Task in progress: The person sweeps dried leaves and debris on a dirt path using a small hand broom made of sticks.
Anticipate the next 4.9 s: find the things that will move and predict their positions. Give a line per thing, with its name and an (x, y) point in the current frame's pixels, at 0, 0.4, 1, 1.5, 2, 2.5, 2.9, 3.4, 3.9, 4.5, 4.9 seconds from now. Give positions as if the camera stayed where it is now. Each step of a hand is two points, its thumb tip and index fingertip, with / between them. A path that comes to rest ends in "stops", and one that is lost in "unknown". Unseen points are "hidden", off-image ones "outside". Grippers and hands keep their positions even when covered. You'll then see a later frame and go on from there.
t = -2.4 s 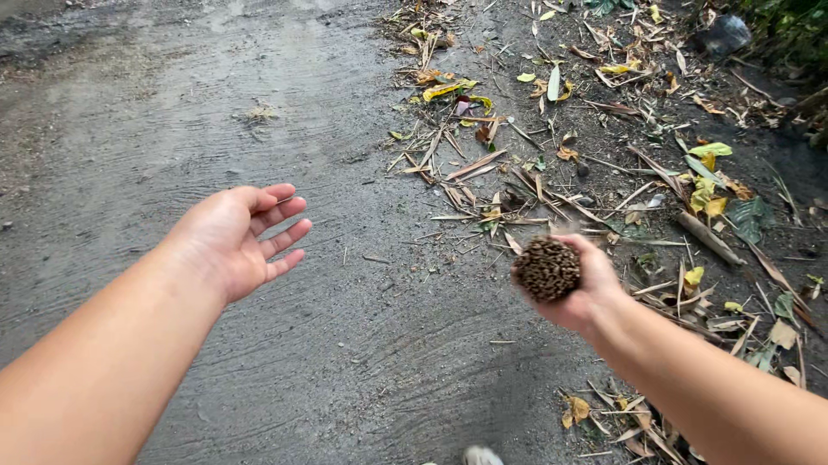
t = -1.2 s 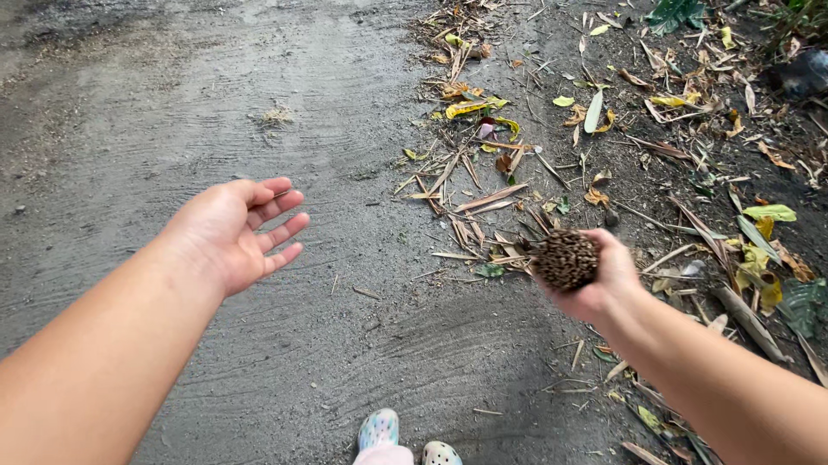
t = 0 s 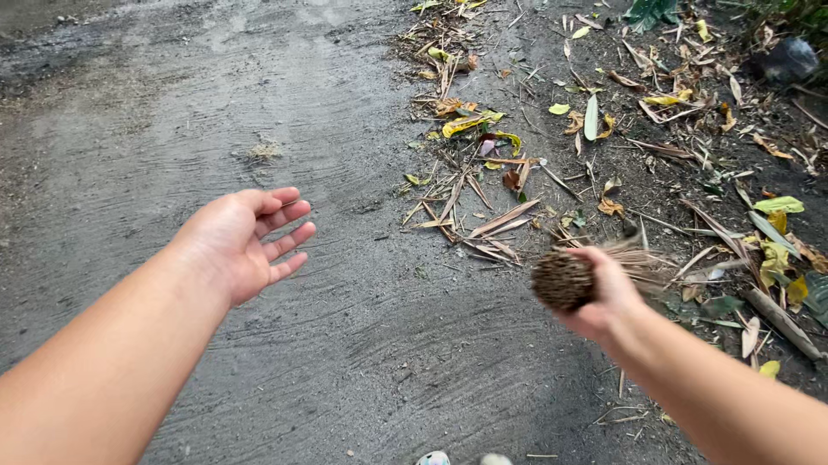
stick hand broom: (576, 276) (435, 269) (647, 201) (514, 170) (453, 200) (525, 133) (438, 142) (614, 125) (502, 75) (512, 108) (538, 58)
left hand: (277, 203)/(297, 195) (309, 170)/(325, 163) (394, 106)/(403, 104) (341, 105)/(349, 101) (266, 87)/(277, 87) (287, 59)/(299, 60) (321, 38)/(332, 37) (387, 12)/(395, 13) (365, 1)/(373, 1) outside outside
right hand: (570, 256)/(560, 261) (450, 237)/(436, 255) (685, 180)/(655, 186) (527, 145)/(502, 162) (481, 175)/(463, 184) (519, 111)/(517, 125) (460, 121)/(429, 138) (652, 101)/(625, 114) (511, 54)/(495, 67) (538, 88)/(517, 102) (531, 41)/(527, 51)

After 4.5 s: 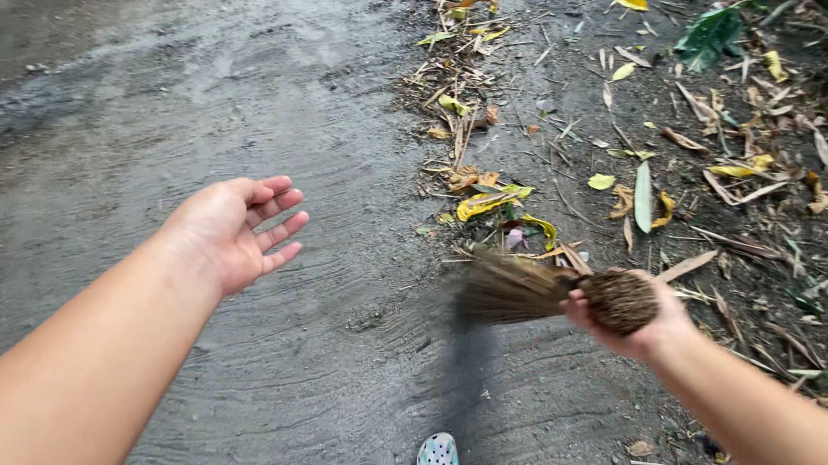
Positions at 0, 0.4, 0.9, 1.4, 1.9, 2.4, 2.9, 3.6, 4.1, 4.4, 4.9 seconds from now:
stick hand broom: (573, 296) (622, 252) (438, 269) (650, 192) (608, 193) (644, 215) (650, 162) (548, 167) (560, 103) (441, 110) (594, 93)
large yellow leaf: (492, 200) (492, 200) (492, 200) (492, 200) (492, 200) (492, 200) (492, 200) (496, 171) (526, 157) (711, 80) (711, 80)
pink plastic wrapper: (515, 239) (515, 239) (515, 239) hidden hidden hidden (548, 215) (545, 208) stops
left hand: (268, 198)/(287, 186) (288, 179)/(308, 171) (320, 155)/(335, 147) (392, 144)/(403, 137) (410, 150)/(417, 142) (418, 139)/(426, 134) (424, 98)/(430, 92) (338, 38)/(348, 38) (346, 28)/(358, 28) (340, 27)/(351, 25) outside
right hand: (616, 278)/(581, 282) (612, 229)/(602, 227) (442, 241)/(432, 253) (691, 163)/(663, 175) (620, 169)/(576, 187) (677, 189)/(659, 197) (671, 140)/(648, 147) (579, 144)/(550, 160) (568, 79)/(558, 90) (447, 83)/(439, 104) (611, 76)/(598, 93)

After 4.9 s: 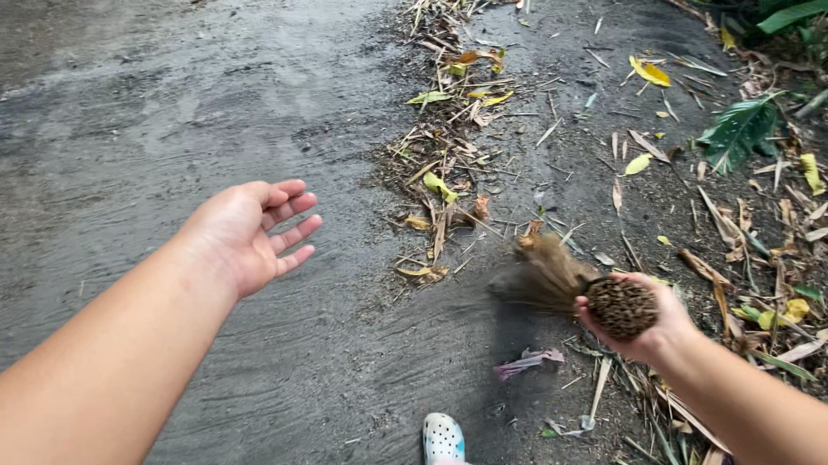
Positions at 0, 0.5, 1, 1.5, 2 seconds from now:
stick hand broom: (595, 292) (560, 245) (430, 261) (552, 200) (358, 187)
left hand: (284, 198)/(303, 186) (317, 152)/(334, 145) (269, 115)/(287, 112) (263, 81)/(283, 80) (276, 60)/(293, 58)
right hand: (621, 282)/(601, 288) (578, 222)/(549, 225) (451, 237)/(438, 249) (535, 180)/(530, 182) (364, 160)/(358, 179)

